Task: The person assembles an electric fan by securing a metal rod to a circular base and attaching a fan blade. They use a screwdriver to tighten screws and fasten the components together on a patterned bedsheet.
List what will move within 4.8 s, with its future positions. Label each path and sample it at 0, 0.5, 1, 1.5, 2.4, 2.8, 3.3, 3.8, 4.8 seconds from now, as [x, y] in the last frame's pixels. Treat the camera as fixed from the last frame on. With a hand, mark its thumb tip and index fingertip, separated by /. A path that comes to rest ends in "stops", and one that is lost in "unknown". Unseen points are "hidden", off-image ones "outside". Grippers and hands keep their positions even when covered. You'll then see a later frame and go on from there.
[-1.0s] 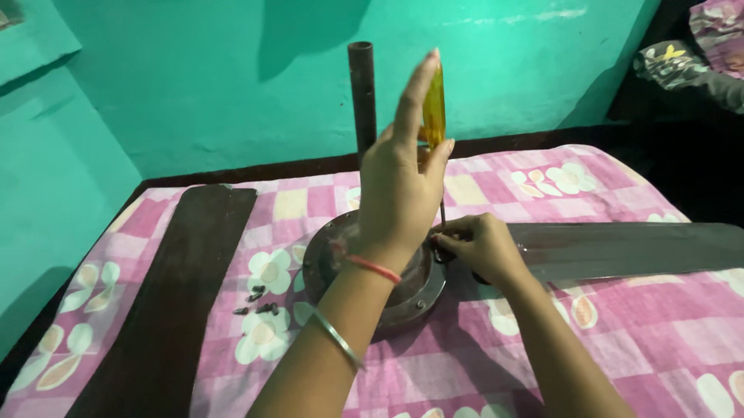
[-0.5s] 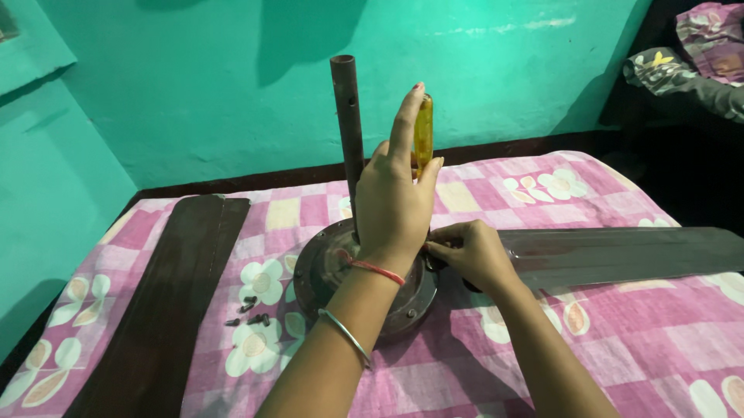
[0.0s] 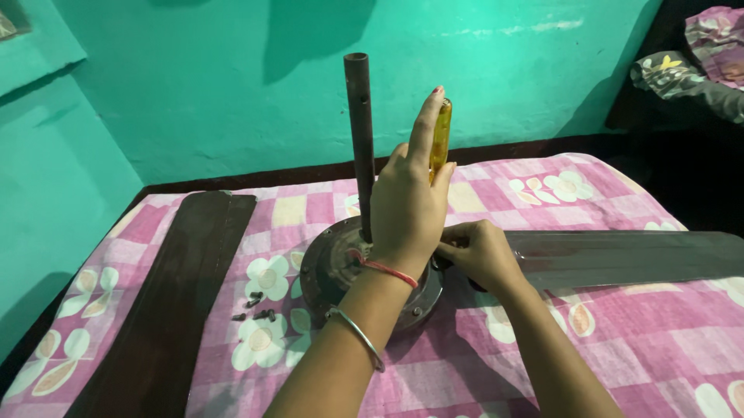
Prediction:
yellow-handled screwdriver: [439, 151] [438, 152] [455, 133] [444, 135] [443, 132] [441, 130] [446, 128] [438, 130] [444, 126]
left hand: [455, 167]/[435, 91] [450, 164]/[432, 88] [452, 152]/[456, 82] [455, 148]/[445, 92] [462, 134]/[451, 94] [456, 131]/[450, 88] [460, 131]/[457, 85] [456, 125]/[448, 93] [463, 113]/[455, 83]

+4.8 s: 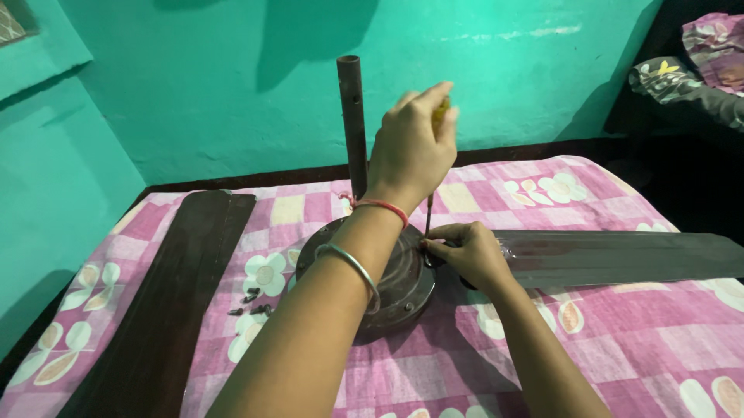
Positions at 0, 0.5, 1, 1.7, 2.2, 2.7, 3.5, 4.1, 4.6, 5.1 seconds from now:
yellow-handled screwdriver: [438, 125] [453, 121] [432, 117] [436, 124] [435, 130] [436, 126] [470, 133] [458, 134] [437, 134] [442, 132]
left hand: [456, 113]/[449, 85] [465, 120]/[461, 98] [440, 115]/[438, 78] [445, 126]/[439, 83] [443, 137]/[435, 90] [447, 130]/[444, 92] [479, 137]/[483, 89] [462, 145]/[465, 94] [447, 139]/[442, 91] [454, 135]/[446, 97]
right hand: [427, 243]/[425, 238] [425, 244]/[424, 237] [424, 245]/[425, 239] [426, 245]/[425, 239] [428, 247]/[424, 238] [432, 248]/[425, 240] [580, 265]/[667, 283] [538, 254]/[539, 258] [537, 248]/[541, 247] [533, 248]/[548, 247]

